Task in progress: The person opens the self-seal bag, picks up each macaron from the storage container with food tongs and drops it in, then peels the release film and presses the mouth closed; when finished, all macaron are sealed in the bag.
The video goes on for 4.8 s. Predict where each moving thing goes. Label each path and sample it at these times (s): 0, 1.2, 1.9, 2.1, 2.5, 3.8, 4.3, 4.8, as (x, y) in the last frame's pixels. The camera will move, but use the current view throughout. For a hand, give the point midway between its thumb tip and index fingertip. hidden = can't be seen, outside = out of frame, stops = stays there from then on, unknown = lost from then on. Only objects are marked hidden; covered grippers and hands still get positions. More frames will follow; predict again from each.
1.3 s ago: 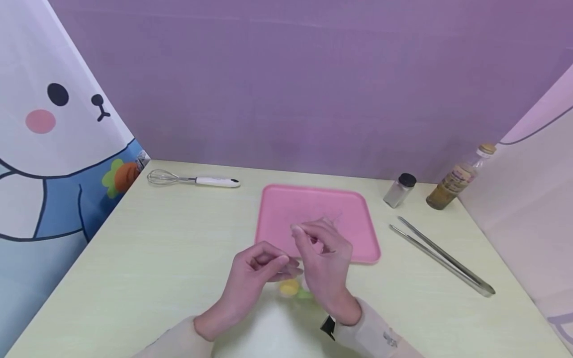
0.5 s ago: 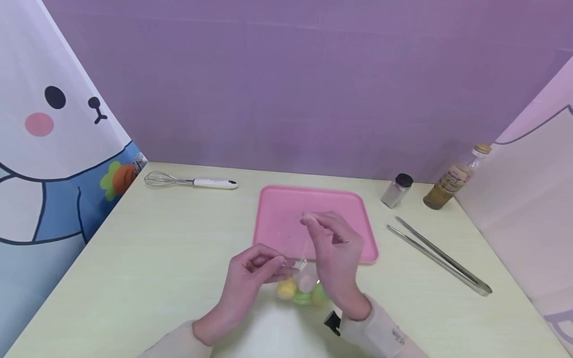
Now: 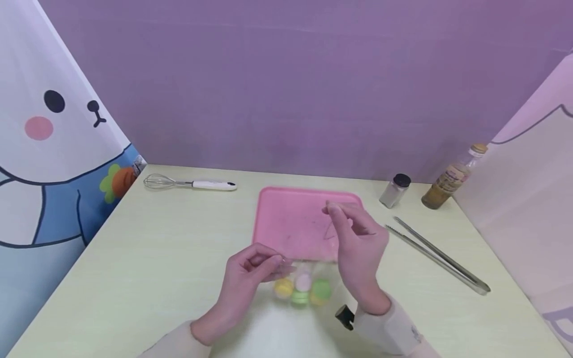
thin clear release film strip: (328, 230) (377, 233) (419, 224) (408, 233) (386, 252) (385, 278) (385, 278) hidden
right hand: (329, 206) (410, 181) (433, 177) (410, 187) (380, 220) (388, 236) (346, 250) (335, 245)

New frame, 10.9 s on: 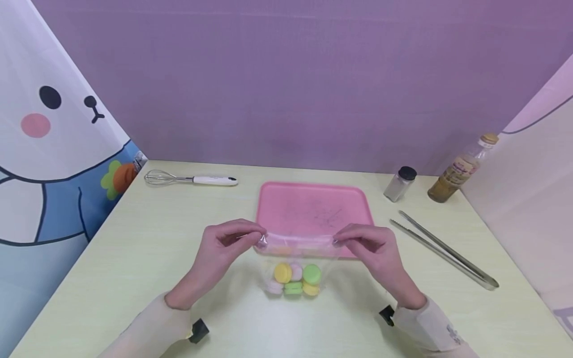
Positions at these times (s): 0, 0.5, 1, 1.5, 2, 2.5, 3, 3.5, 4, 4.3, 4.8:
left hand: (260, 235) (261, 236) (262, 236) (261, 236) (262, 231) (265, 239) (266, 243) (278, 247) (289, 255) (288, 258) (272, 258)
right hand: (339, 241) (337, 243) (336, 244) (336, 238) (334, 234) (329, 244) (332, 249) (315, 249) (302, 258) (299, 259) (326, 261)

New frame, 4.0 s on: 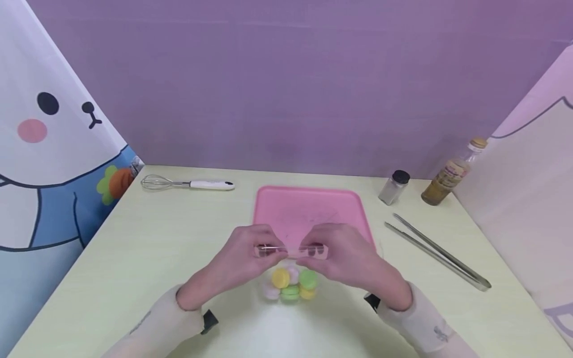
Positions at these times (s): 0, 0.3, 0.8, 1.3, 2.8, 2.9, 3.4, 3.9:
clear self-seal bag of macarons: (291, 273) (290, 275) (291, 276) (290, 276) (271, 267) (265, 267) (224, 275) (218, 242)
left hand: (285, 257) (285, 259) (268, 260) (273, 261) (229, 251) (224, 249) (182, 247) (188, 208)
right hand: (298, 259) (295, 260) (322, 262) (329, 260) (306, 253) (300, 252) (258, 247) (245, 209)

